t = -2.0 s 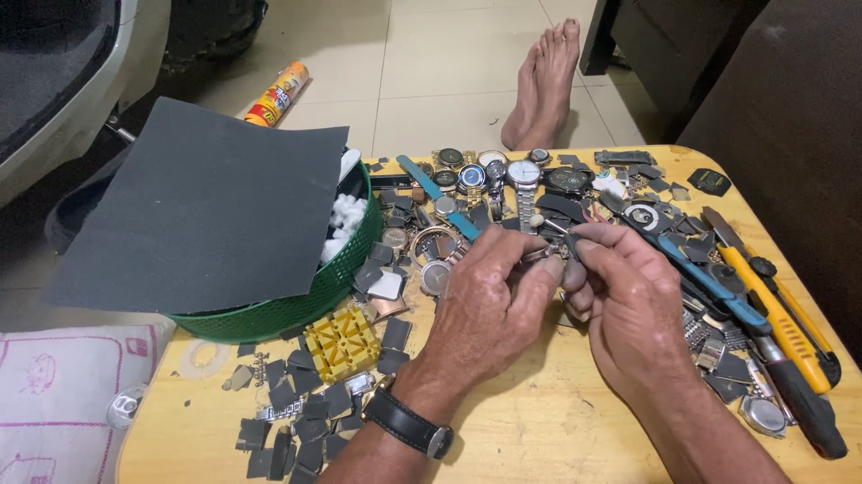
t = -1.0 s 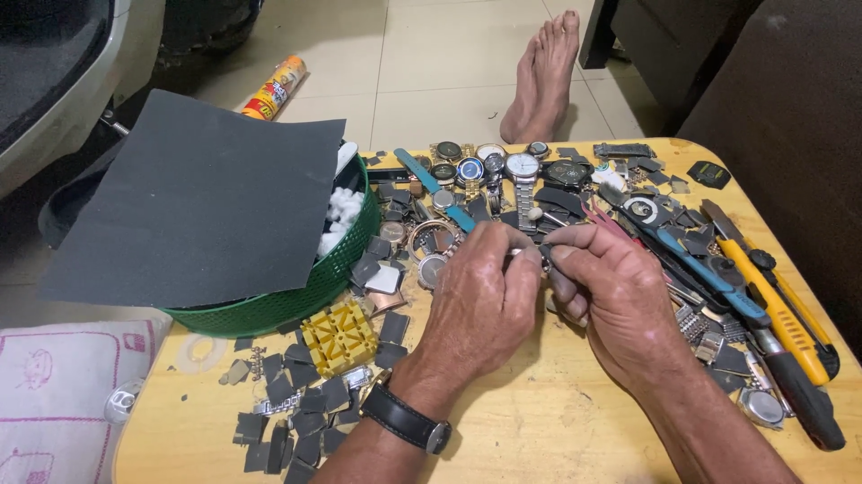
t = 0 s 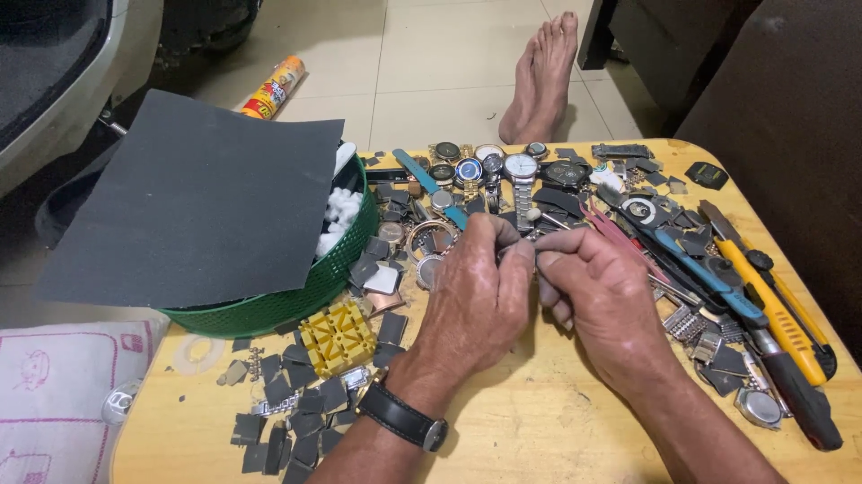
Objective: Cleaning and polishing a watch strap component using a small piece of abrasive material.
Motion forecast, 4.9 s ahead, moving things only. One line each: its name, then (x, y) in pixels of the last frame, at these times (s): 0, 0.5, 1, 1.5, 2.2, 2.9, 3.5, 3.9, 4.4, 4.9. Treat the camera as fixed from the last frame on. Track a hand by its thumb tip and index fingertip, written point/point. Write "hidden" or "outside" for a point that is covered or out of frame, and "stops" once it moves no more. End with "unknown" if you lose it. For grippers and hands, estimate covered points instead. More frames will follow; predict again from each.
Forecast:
small metal watch strap piece: (525, 243) (528, 242) (525, 246) (532, 253) (534, 256) (535, 260) (538, 258) (539, 257) (550, 256) (529, 252)
small dark sandpaper piece: (535, 251) (541, 240) (544, 244) (541, 250) (542, 252) (537, 248) (542, 247) (542, 245) (554, 242) (546, 244)
left hand: (520, 246)/(520, 250) (523, 252)/(530, 269) (502, 250)/(519, 254) (518, 259)/(523, 284) (529, 270)/(520, 299) (523, 262)/(534, 269) (527, 268)/(534, 271) (524, 265)/(537, 270) (533, 258)/(546, 262) (496, 243)/(513, 244)
right hand: (544, 258)/(536, 244) (552, 247)/(550, 233) (557, 252)/(552, 237) (556, 261)/(546, 249) (559, 258)/(548, 245) (551, 255)/(546, 245) (549, 256)/(544, 244) (555, 251)/(549, 239) (568, 246)/(566, 231) (559, 251)/(557, 242)

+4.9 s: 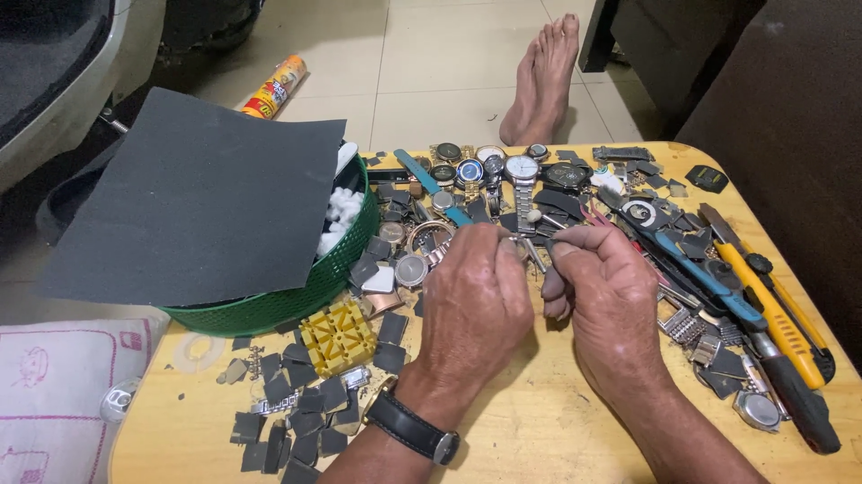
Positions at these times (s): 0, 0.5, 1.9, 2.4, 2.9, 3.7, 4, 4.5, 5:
small dark sandpaper piece: (548, 245) (543, 250) (549, 246) (545, 248) (541, 252) (539, 253) stops
left hand: (498, 244)/(515, 245) (522, 262)/(531, 261) (527, 270)/(537, 258) (524, 265)/(536, 256) (517, 261)/(534, 257) (528, 273)/(537, 273) (528, 267)/(520, 251) (528, 275)/(531, 259) (518, 272)/(519, 254)
right hand: (561, 252)/(559, 243) (552, 257)/(550, 245) (558, 248)/(555, 238) (558, 253)/(552, 243) (552, 256)/(549, 246) (549, 256)/(546, 242) (549, 258)/(549, 245) (547, 259)/(541, 247) (546, 265)/(541, 253)

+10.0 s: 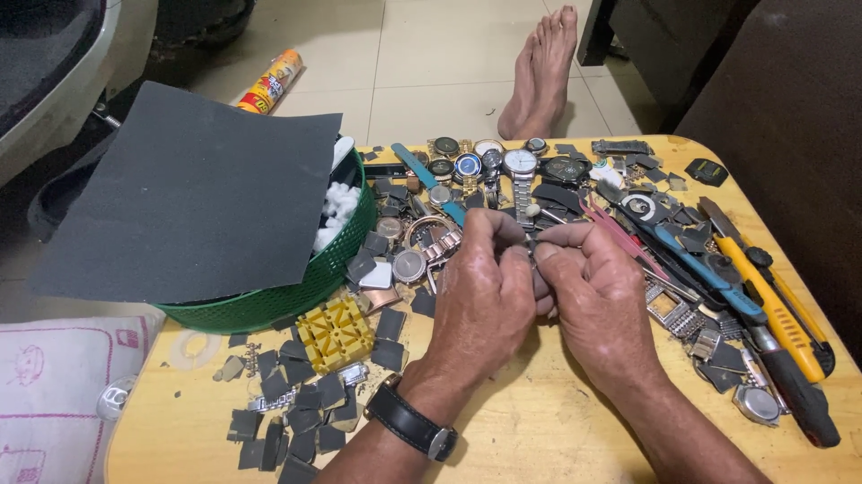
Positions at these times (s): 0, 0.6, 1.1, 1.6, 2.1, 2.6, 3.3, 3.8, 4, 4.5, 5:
right hand: (545, 253)/(542, 242) (540, 254)/(537, 245) (547, 253)/(543, 244) (543, 252)/(540, 241) (544, 256)/(541, 246) (547, 253)/(543, 242) (542, 255)/(536, 245) (537, 252)/(537, 243) (541, 255)/(539, 245) (546, 252)/(549, 235) (544, 253)/(560, 235)

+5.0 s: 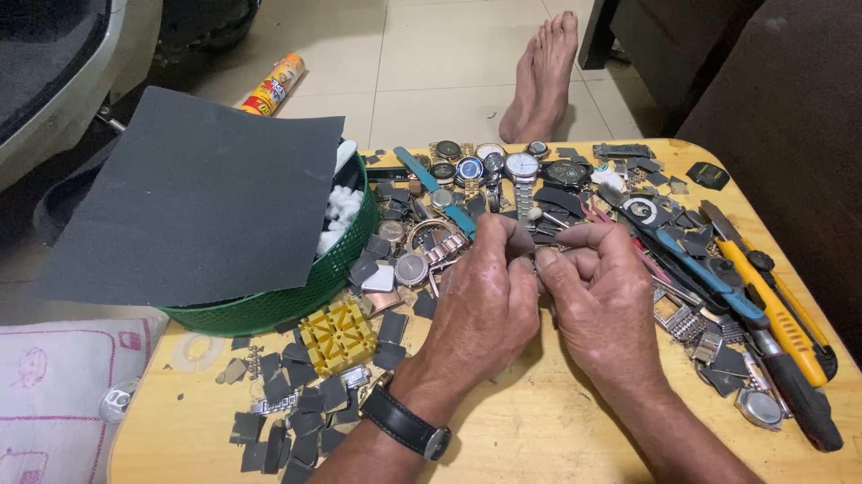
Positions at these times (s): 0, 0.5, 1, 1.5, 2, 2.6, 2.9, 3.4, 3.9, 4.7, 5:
right hand: (545, 256)/(561, 237) (540, 260)/(558, 242) (551, 257)/(564, 239) (546, 252)/(568, 237) (549, 255)/(569, 241) (551, 263)/(570, 245) (555, 259)/(572, 241) (553, 254)/(572, 239) (548, 258)/(568, 242) (545, 258)/(545, 244) (544, 262)/(543, 250)

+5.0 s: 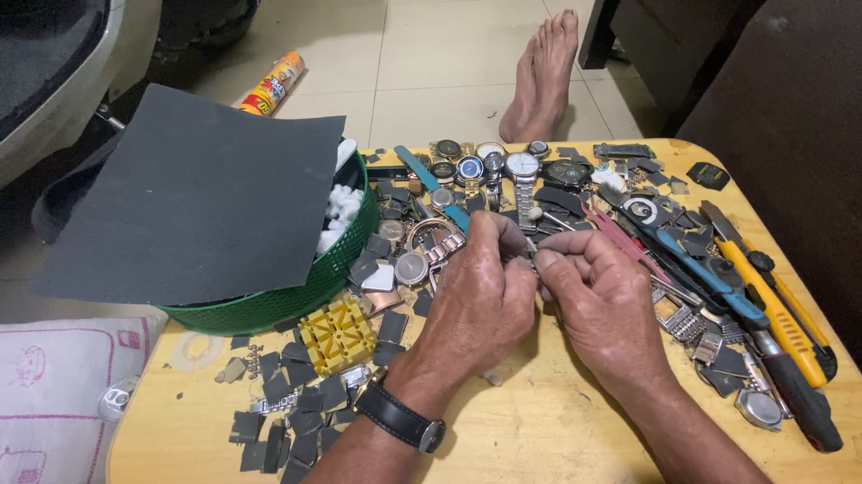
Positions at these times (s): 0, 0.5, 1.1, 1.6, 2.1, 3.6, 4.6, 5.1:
right hand: (544, 261)/(543, 250) (541, 255)/(537, 244) (540, 256)/(532, 251) (532, 258)/(529, 265) (536, 257)/(531, 261) (539, 247)/(536, 243) (544, 264)/(542, 250) (550, 256)/(546, 245)

